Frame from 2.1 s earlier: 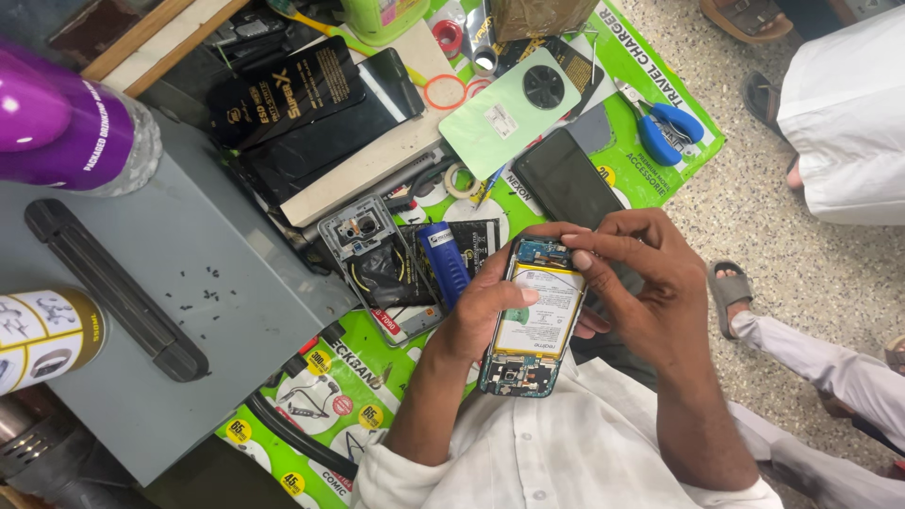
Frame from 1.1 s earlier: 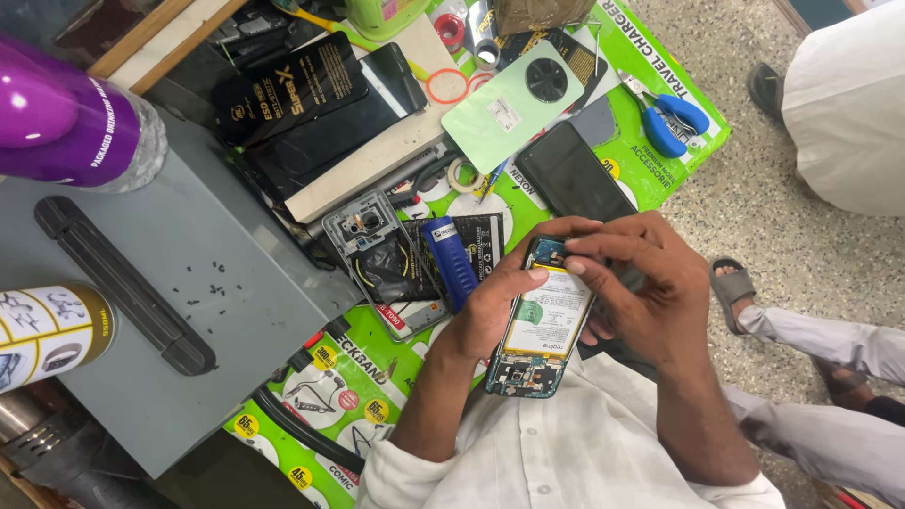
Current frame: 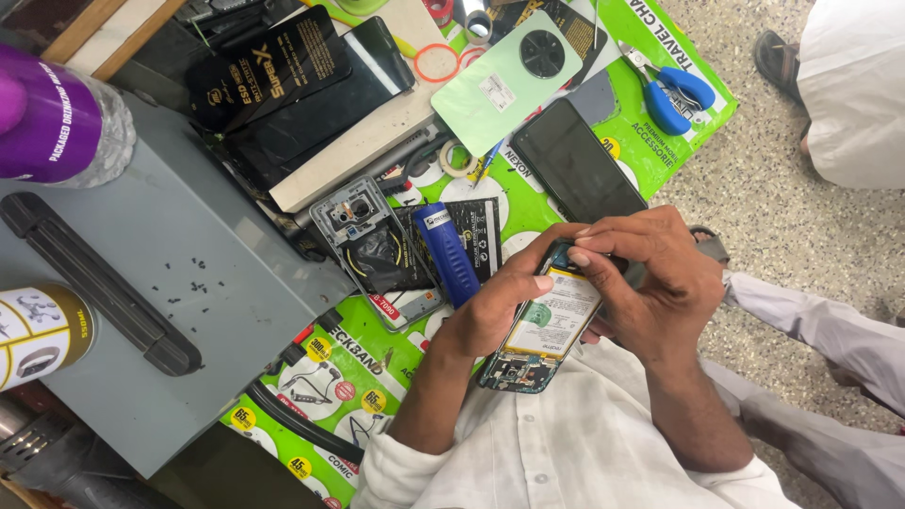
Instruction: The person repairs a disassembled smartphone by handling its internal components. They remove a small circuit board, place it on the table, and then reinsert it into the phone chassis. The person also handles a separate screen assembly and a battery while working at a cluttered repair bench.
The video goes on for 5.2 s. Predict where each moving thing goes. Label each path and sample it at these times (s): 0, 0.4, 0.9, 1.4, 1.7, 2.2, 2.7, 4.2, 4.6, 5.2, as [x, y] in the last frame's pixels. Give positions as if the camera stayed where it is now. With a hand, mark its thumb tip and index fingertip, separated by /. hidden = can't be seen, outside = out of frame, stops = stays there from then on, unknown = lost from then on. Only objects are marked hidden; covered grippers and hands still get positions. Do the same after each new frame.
opened smartphone with exposed battery: [547, 317] [545, 318] [542, 318] [536, 313] [535, 313] [533, 314] [530, 318] stops
left hand: [541, 285]/[589, 234] [541, 281]/[589, 231] [545, 265]/[590, 233] [531, 258]/[579, 228] [529, 262]/[578, 229] [531, 272]/[580, 238] [529, 276]/[578, 245] [521, 285]/[571, 251] [531, 286]/[571, 251] [533, 286]/[573, 250]
right hand: [573, 251]/[591, 241] [572, 242]/[590, 237] [574, 235]/[591, 230] [570, 250]/[585, 243] [570, 254]/[584, 244] [571, 263]/[585, 254] [569, 274]/[577, 265] stops

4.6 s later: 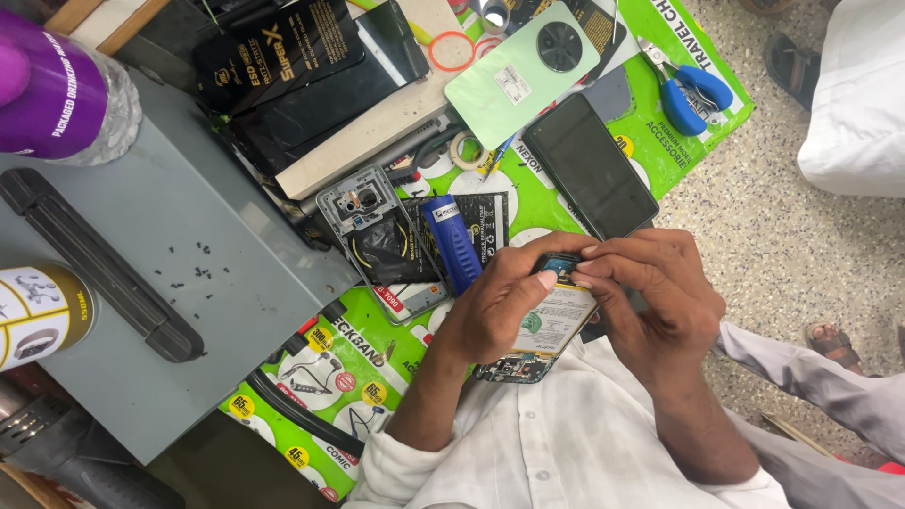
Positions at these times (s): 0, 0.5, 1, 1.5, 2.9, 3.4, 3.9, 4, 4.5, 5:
left hand: [549, 282]/[590, 248] [551, 282]/[593, 247] [547, 279]/[589, 246] [548, 276]/[588, 255] [536, 265]/[586, 241] [529, 264]/[588, 235] [539, 266]/[584, 236] [541, 266]/[584, 237] [535, 257]/[581, 236] [543, 262]/[585, 239]

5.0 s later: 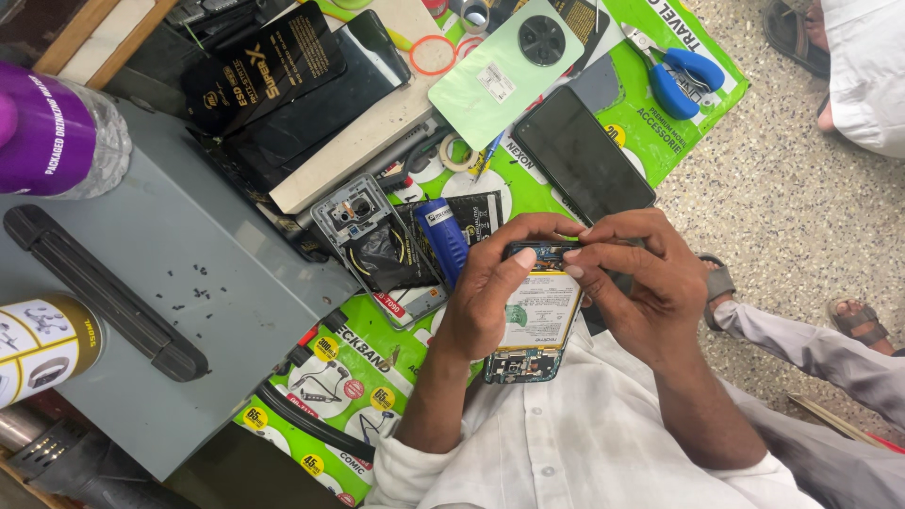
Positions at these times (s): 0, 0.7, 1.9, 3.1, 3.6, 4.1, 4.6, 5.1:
left hand: [530, 259]/[572, 232] [538, 262]/[571, 233] [529, 291]/[581, 241] [548, 281]/[584, 243] [549, 286]/[583, 246] [547, 288]/[582, 247] [557, 287]/[585, 250] [560, 288]/[584, 253]
right hand: [570, 267]/[579, 250] [573, 270]/[582, 251] [568, 281]/[580, 265] [565, 283]/[584, 271] [575, 289]/[598, 271] [573, 290]/[601, 271] [576, 293]/[610, 275] [579, 295]/[622, 281]

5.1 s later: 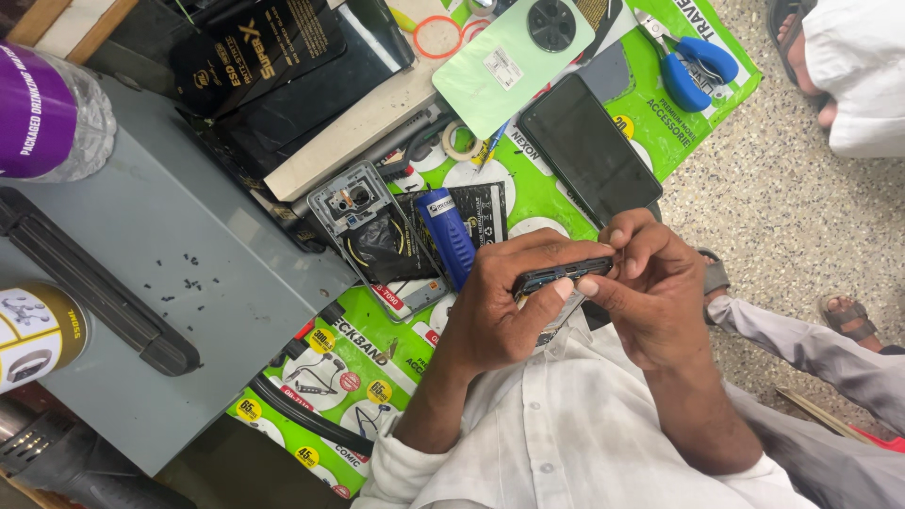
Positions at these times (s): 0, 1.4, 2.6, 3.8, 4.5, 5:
left hand: [570, 285]/[596, 248] [551, 275]/[589, 232] [551, 277]/[587, 234] [559, 279]/[594, 238] [569, 291]/[600, 249] [564, 290]/[598, 250]
right hand: [586, 290]/[631, 276] [568, 273]/[580, 260] [562, 278]/[577, 262] [574, 279]/[592, 271] [588, 291]/[633, 282] [586, 291]/[636, 284]

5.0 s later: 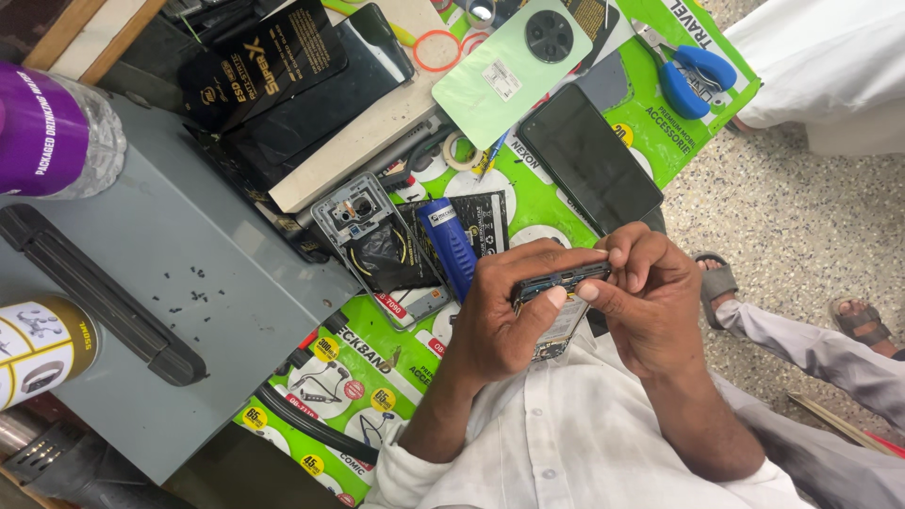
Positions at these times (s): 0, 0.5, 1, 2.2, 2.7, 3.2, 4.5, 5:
right hand: [584, 295]/[633, 288] [583, 290]/[627, 288] [586, 290]/[631, 296] [583, 296]/[630, 309] [586, 306]/[634, 314] [584, 308]/[633, 318] [585, 301]/[635, 307] [585, 301]/[637, 311]

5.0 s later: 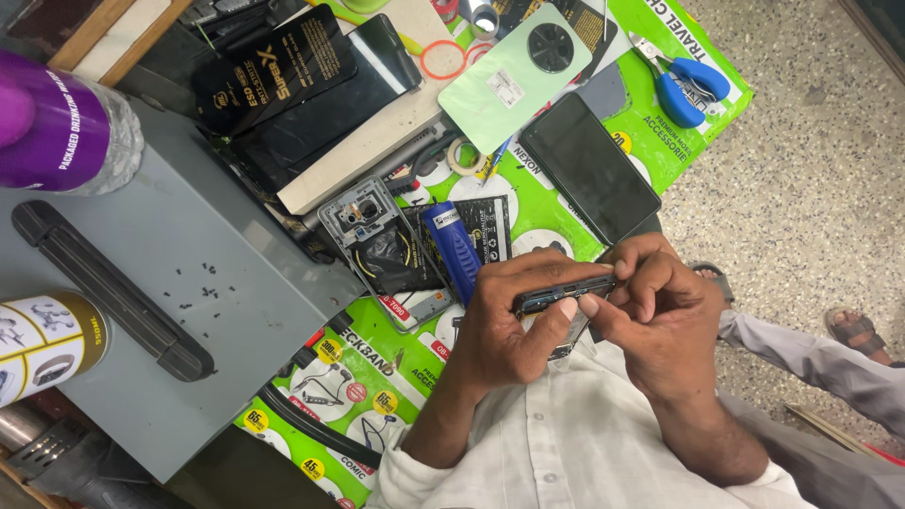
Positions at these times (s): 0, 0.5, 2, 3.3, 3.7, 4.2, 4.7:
opened smartphone with exposed battery: [561, 307] [560, 307] [554, 309] [553, 302] [549, 312] [541, 333] [537, 325]
left hand: [571, 305]/[597, 266] [570, 304]/[595, 265] [559, 291]/[589, 263] [557, 298]/[584, 255] [539, 283]/[576, 251] [492, 236]/[554, 241] [486, 224]/[559, 234]
right hand: [587, 305]/[638, 315] [588, 304]/[639, 313] [579, 292]/[633, 311] [577, 291]/[587, 258] [574, 281]/[580, 244] [565, 275]/[566, 233] [562, 271]/[561, 228]

